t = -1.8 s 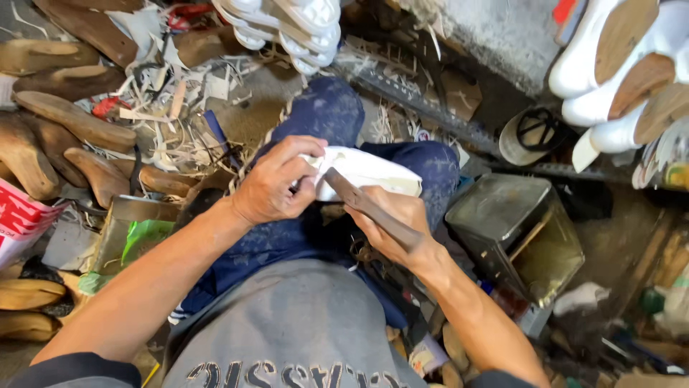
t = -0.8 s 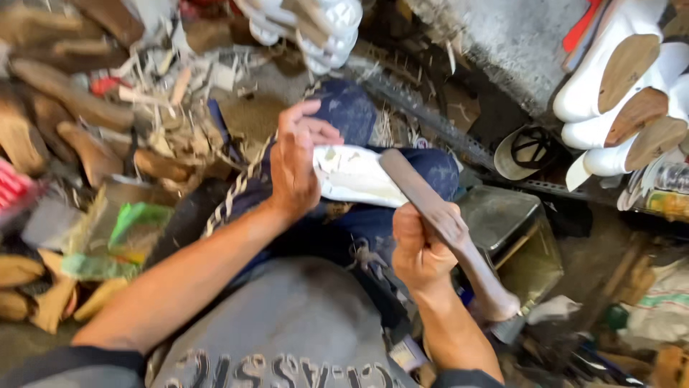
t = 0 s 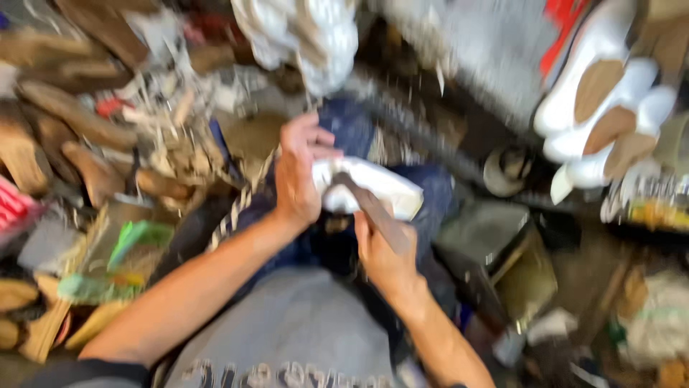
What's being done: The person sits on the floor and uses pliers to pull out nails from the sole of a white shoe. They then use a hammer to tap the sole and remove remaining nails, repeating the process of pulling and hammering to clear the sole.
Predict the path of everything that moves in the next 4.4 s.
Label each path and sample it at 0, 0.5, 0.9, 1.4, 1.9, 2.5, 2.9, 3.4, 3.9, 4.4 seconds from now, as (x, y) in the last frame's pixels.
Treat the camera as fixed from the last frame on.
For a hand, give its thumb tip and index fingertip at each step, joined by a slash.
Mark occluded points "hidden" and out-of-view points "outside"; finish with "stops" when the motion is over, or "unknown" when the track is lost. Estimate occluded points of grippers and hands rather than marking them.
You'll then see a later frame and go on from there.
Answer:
white shoe on a wooden last: (366, 185) (350, 186) (393, 220) (388, 191) (367, 190) (366, 194) (367, 237) (372, 228) (377, 226) (380, 222)
hammer with a wooden handle: (374, 212) (444, 216) (469, 269) (451, 273) (493, 242) (496, 268) (440, 272) (422, 250) (415, 258) (414, 267)
left hand: (300, 149)/(315, 118) (288, 170)/(306, 126) (442, 255)/(479, 207) (379, 229)/(380, 188) (375, 222)/(380, 200) (396, 215)/(393, 173) (399, 231)/(378, 187) (399, 227)/(392, 179) (395, 229)/(388, 182) (394, 226)/(387, 183)
right hand: (387, 224)/(383, 212) (421, 224)/(411, 224) (459, 262)/(443, 282) (448, 272)/(443, 268) (487, 238)/(471, 233) (526, 268)/(520, 235) (443, 245)/(431, 227) (411, 212)/(424, 199) (399, 214)/(413, 201) (398, 222)/(412, 211)

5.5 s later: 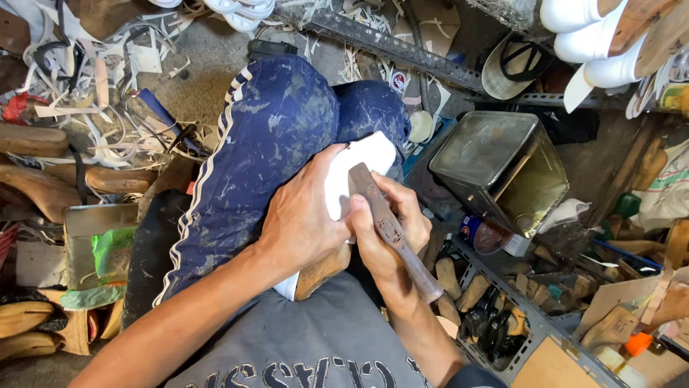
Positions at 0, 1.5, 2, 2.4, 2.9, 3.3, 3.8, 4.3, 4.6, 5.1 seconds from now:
white shoe on a wooden last: (338, 207) (321, 219) (287, 213) (283, 177) (292, 160) (285, 162) (328, 183) (359, 207) (340, 203) (346, 204)
hammer with a wooden handle: (390, 228) (456, 213) (514, 112) outside (600, 42) stops
metal pincer pliers: (367, 280) (367, 280) (367, 280) (367, 280) (367, 280) (367, 280) (383, 286) (398, 291) (379, 316) (362, 257)
left hand: (359, 204)/(343, 148) (349, 220)/(316, 114) (257, 173)/(319, 140) (237, 143)/(299, 115) (239, 126)/(302, 117) (237, 128)/(304, 125) (291, 222)/(329, 208) (375, 209)/(364, 144) (323, 232)/(336, 139) (305, 215)/(336, 138)
right hand: (361, 198)/(379, 176) (449, 190)/(433, 171) (470, 79)/(461, 63) outside (409, 118)/(417, 99) (403, 112)/(411, 94) (370, 255)/(380, 253) (392, 295)/(369, 286) (360, 319)/(328, 312) (363, 276)/(334, 258)

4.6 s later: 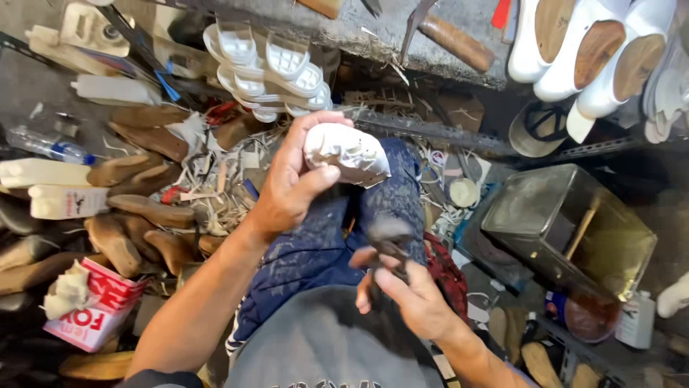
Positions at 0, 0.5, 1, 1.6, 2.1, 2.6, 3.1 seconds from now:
white shoe on a wooden last: (344, 154) (349, 158) (357, 157) (374, 157) (378, 175) (394, 186) (362, 154)
metal pincer pliers: (388, 259) (368, 202) (407, 200) (406, 203) (428, 219) (437, 248) (408, 226)
left hand: (334, 166)/(340, 122) (322, 149)/(343, 127) (335, 154)/(357, 136) (356, 153)/(373, 132) (365, 196)/(384, 160) (382, 220)/(411, 183) (353, 157)/(357, 122)
right hand: (377, 271)/(357, 279) (371, 222)/(356, 225) (409, 209)/(396, 236) (411, 229)/(396, 197) (437, 239)/(421, 219) (480, 284)/(468, 277) (407, 250)/(396, 249)

